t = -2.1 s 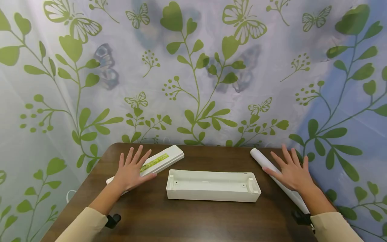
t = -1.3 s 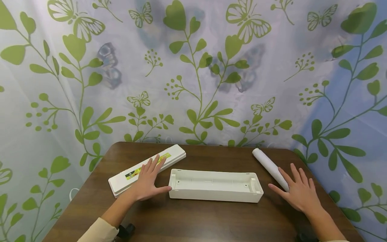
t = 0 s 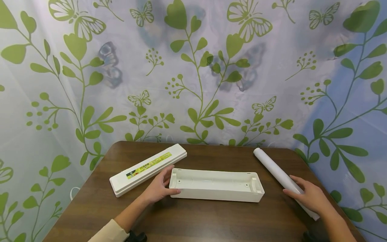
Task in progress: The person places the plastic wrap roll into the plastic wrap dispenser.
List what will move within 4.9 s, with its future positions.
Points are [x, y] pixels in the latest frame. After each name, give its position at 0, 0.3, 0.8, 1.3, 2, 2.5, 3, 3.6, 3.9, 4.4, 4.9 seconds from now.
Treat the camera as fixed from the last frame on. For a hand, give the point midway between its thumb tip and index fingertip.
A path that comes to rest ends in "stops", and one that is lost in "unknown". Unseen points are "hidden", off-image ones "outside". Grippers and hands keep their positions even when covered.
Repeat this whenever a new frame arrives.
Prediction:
white plastic wrap roll: [285, 182] [285, 182] [285, 182] [286, 182] [286, 183] [286, 182] [285, 182] [281, 179] [278, 177] [274, 171] [269, 168]
right hand: [292, 183] [293, 185] [294, 186] [293, 186] [293, 186] [293, 186] [293, 186] [289, 184] [287, 182] [284, 176] [279, 173]

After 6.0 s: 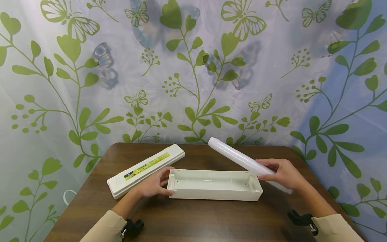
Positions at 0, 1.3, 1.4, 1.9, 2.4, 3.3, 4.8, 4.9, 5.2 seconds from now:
white plastic wrap roll: [250, 165] [234, 166] [232, 166] [225, 170] [219, 174] [214, 178] [213, 182] stops
right hand: [260, 170] [247, 171] [246, 171] [240, 174] [236, 175] [230, 179] [228, 182] stops

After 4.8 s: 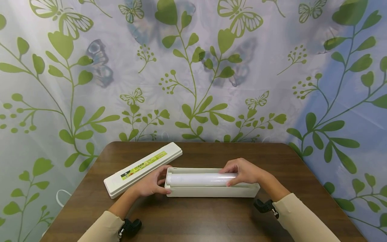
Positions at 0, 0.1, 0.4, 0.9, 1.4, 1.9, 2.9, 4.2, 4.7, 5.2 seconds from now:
left hand: [175, 181] [175, 181] [175, 180] [175, 181] [175, 181] [175, 180] [175, 180] [165, 179] [152, 177] [140, 176]
right hand: [226, 180] [226, 180] [227, 180] [227, 180] [227, 181] [227, 181] [236, 176] [251, 173] [253, 174] [253, 176]

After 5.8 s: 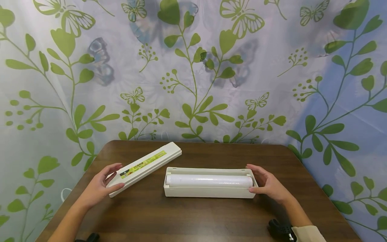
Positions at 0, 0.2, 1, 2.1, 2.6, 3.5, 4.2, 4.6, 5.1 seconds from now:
left hand: [124, 176] [121, 176] [117, 180] [112, 180] [112, 182] [112, 180] [113, 179] stops
right hand: [252, 178] [252, 178] [251, 180] [247, 188] stops

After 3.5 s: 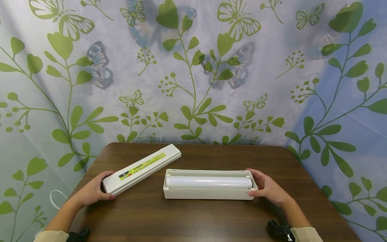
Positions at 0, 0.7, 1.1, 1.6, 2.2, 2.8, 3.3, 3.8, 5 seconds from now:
white dispenser lid with green label: [143, 169] [142, 169] [142, 168] [143, 167] [144, 166] [147, 164] [154, 158] [163, 156] [181, 153]
left hand: [117, 185] [118, 184] [117, 182] [116, 181] [117, 180] [120, 177] [125, 173] [133, 171] [149, 166]
right hand: [251, 182] [251, 182] [251, 182] [251, 182] [251, 182] [251, 182] [251, 182] [251, 182] [251, 173]

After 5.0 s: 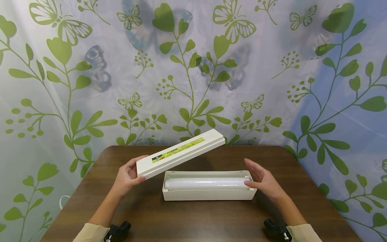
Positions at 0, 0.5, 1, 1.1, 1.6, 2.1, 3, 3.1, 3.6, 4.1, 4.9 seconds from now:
white dispenser lid with green label: [180, 154] [186, 157] [192, 163] [193, 164] [196, 166] [199, 168] [199, 168] [199, 168] [203, 169] [206, 169] [209, 174]
left hand: [148, 168] [154, 169] [158, 172] [158, 172] [160, 173] [163, 173] [163, 171] [163, 171] [165, 170] [168, 170] [172, 174]
right hand: [249, 172] [246, 165] [242, 160] [242, 159] [241, 156] [239, 161] [238, 164] [239, 164] [242, 166] [246, 168] [249, 173]

